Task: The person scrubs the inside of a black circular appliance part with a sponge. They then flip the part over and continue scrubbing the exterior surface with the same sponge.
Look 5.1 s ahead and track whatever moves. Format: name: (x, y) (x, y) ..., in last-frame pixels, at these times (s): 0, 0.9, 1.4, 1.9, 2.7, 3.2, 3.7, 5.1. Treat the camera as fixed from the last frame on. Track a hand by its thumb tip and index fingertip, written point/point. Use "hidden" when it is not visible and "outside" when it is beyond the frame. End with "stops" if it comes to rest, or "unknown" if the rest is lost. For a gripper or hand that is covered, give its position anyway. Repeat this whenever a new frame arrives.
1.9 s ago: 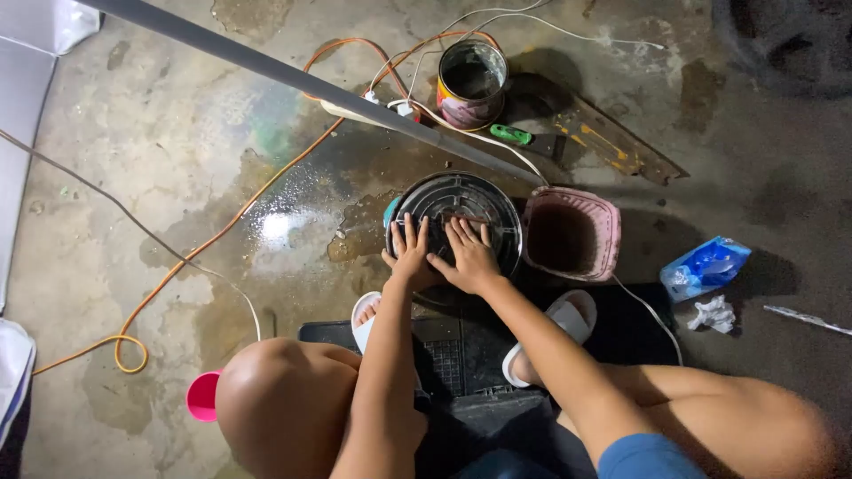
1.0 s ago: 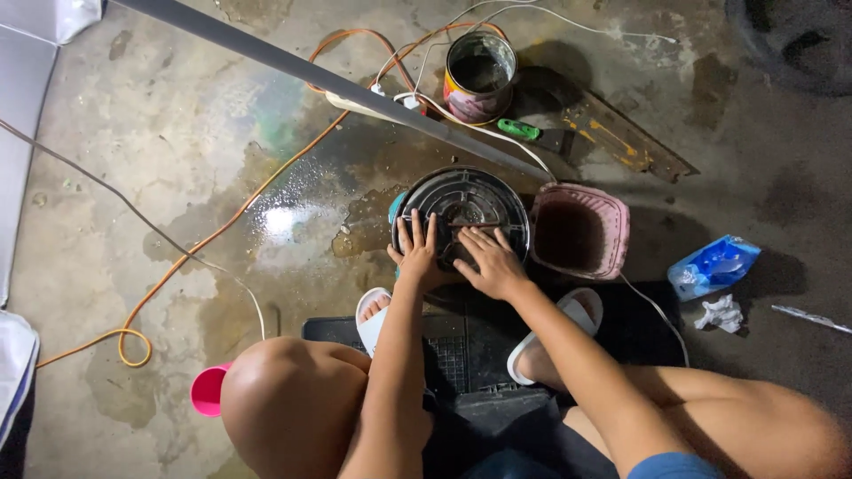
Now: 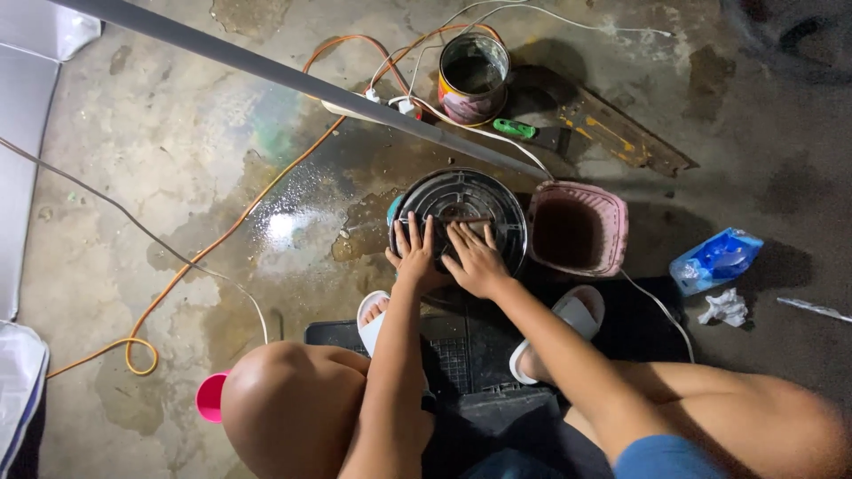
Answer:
left hand: (446, 267)/(429, 218) (444, 268)/(429, 218) (443, 274)/(426, 220) (441, 266)/(426, 218) (446, 278)/(424, 219) (445, 276)/(420, 217) (456, 289)/(419, 223) (458, 289)/(425, 223)
right hand: (443, 259)/(448, 228) (444, 259)/(452, 231) (435, 246)/(445, 222) (439, 261)/(445, 237) (446, 263)/(445, 238) (446, 265)/(449, 238) (464, 257)/(456, 233) (457, 272)/(450, 226)

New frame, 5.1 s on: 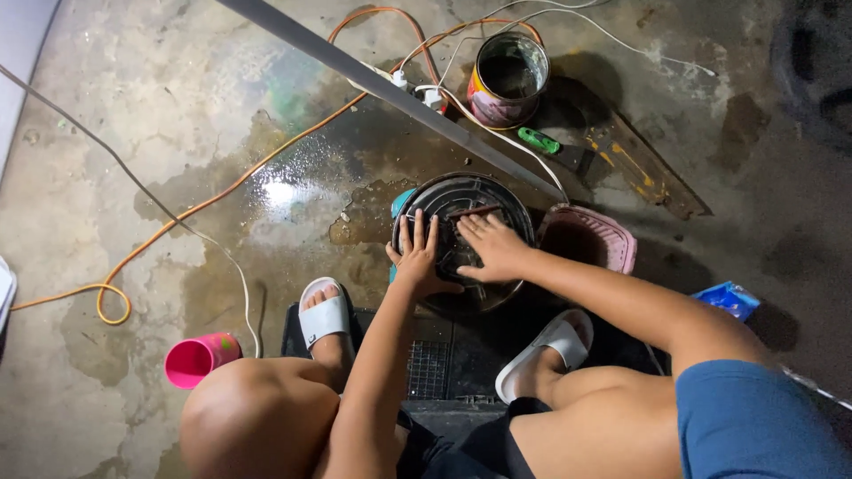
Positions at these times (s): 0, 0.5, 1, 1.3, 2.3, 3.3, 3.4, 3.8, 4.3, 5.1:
dark reddish-brown sponge: (475, 217) (477, 236) (481, 226) (481, 239) (482, 235) (482, 219) (478, 243) (480, 228) (480, 231) (479, 222)
right hand: (459, 273)/(458, 225) (464, 272)/(457, 239) (465, 263)/(468, 232) (462, 273)/(466, 239) (462, 272)/(465, 236) (457, 269)/(468, 226) (451, 298)/(461, 250) (456, 284)/(466, 239) (456, 283)/(467, 237) (457, 267)/(468, 225)

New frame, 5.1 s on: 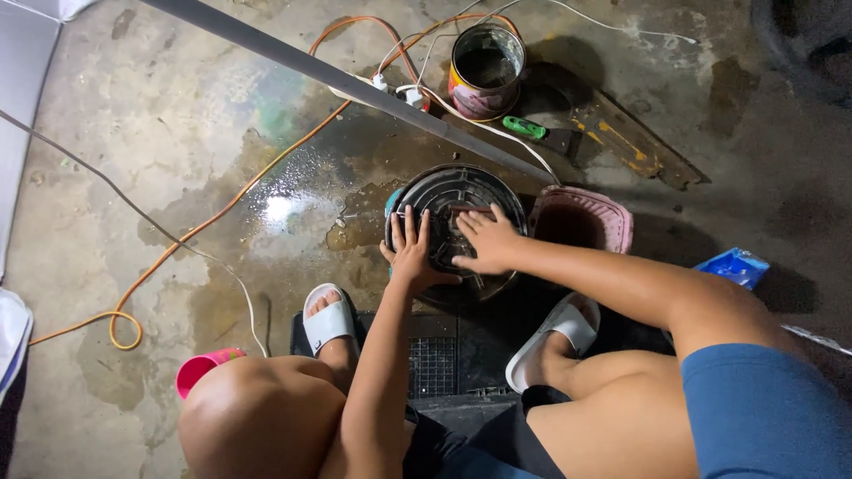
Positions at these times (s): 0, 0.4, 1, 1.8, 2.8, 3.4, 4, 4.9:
dark reddish-brown sponge: (471, 216) (471, 219) (472, 226) (478, 215) (477, 212) (467, 235) (472, 208) (467, 208)
right hand: (453, 261)/(461, 220) (448, 272)/(459, 229) (443, 271)/(458, 234) (445, 249)/(462, 210) (449, 261)/(463, 215) (460, 286)/(455, 230) (462, 255)/(456, 205) (450, 261)/(448, 210)

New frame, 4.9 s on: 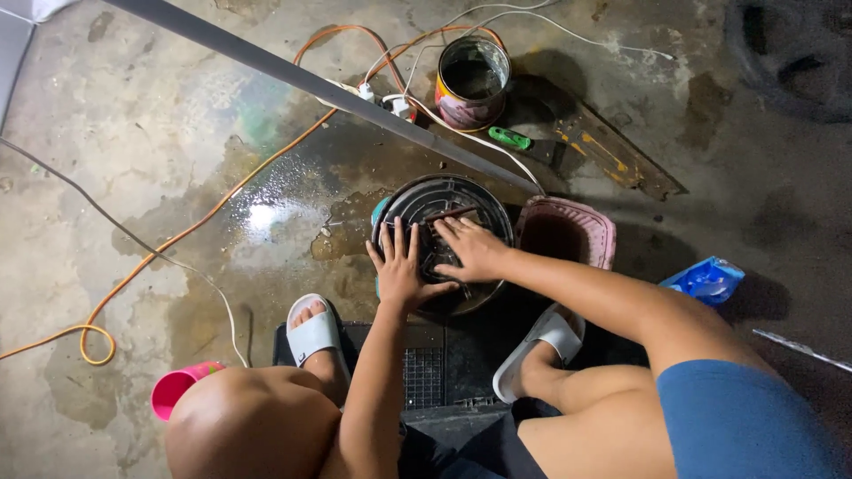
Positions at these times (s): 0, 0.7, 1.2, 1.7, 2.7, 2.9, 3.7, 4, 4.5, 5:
dark reddish-brown sponge: (454, 220) (454, 224) (454, 242) (455, 238) (455, 220) (453, 225) (460, 216) (457, 214) (460, 207) (479, 219)
left hand: (450, 292)/(414, 225) (447, 291)/(417, 224) (454, 283)/(416, 223) (451, 290)/(417, 224) (452, 286)/(415, 225) (453, 287)/(416, 225) (457, 282)/(418, 223) (458, 283)/(419, 224) stops
right hand: (437, 272)/(435, 221) (447, 284)/(442, 228) (443, 299)/(438, 245) (434, 285)/(434, 237) (443, 273)/(439, 224) (440, 275)/(437, 230) (447, 268)/(447, 225) (446, 268)/(445, 222) (460, 246)/(447, 219) (476, 267)/(463, 232)

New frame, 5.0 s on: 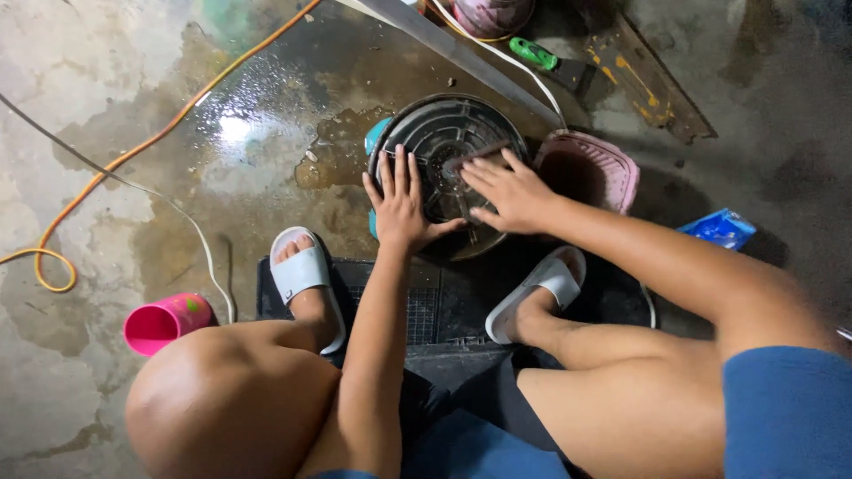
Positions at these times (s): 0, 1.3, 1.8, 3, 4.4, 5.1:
dark reddish-brown sponge: (483, 158) (476, 121) (446, 144) (447, 144) (458, 130) (468, 128)
left hand: (461, 228)/(411, 156) (463, 224)/(405, 156) (412, 184)/(371, 163) (388, 173)/(380, 169) (377, 179)/(376, 174) (376, 179)/(373, 175)
right hand: (475, 213)/(464, 172) (453, 183)/(455, 124) (436, 174)/(430, 169) (425, 183)/(423, 168) (420, 159)/(431, 117) (426, 151)/(441, 117)

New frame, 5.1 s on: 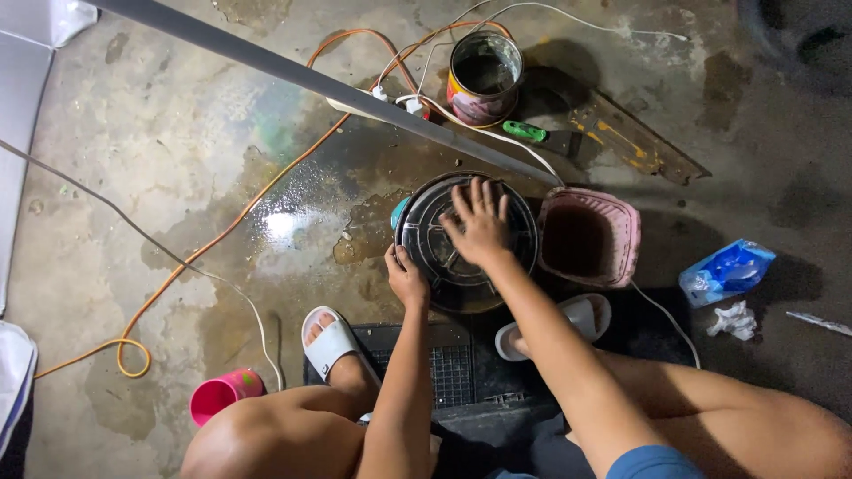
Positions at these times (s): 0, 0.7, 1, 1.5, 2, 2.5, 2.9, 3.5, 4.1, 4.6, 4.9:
dark reddish-brown sponge: (477, 194) (471, 197) (475, 191) (452, 206) (468, 190) (449, 203) (444, 195) (454, 203) (469, 193) (448, 212) (463, 194)
right hand: (441, 218)/(452, 187) (435, 223)/(446, 190) (440, 223)/(445, 192) (421, 251)/(422, 212) (440, 223)/(440, 190) (417, 241)/(420, 204) (417, 238)/(420, 203) (424, 234)/(429, 200) (443, 215)/(444, 191) (428, 230)/(421, 214) (442, 217)/(438, 200)

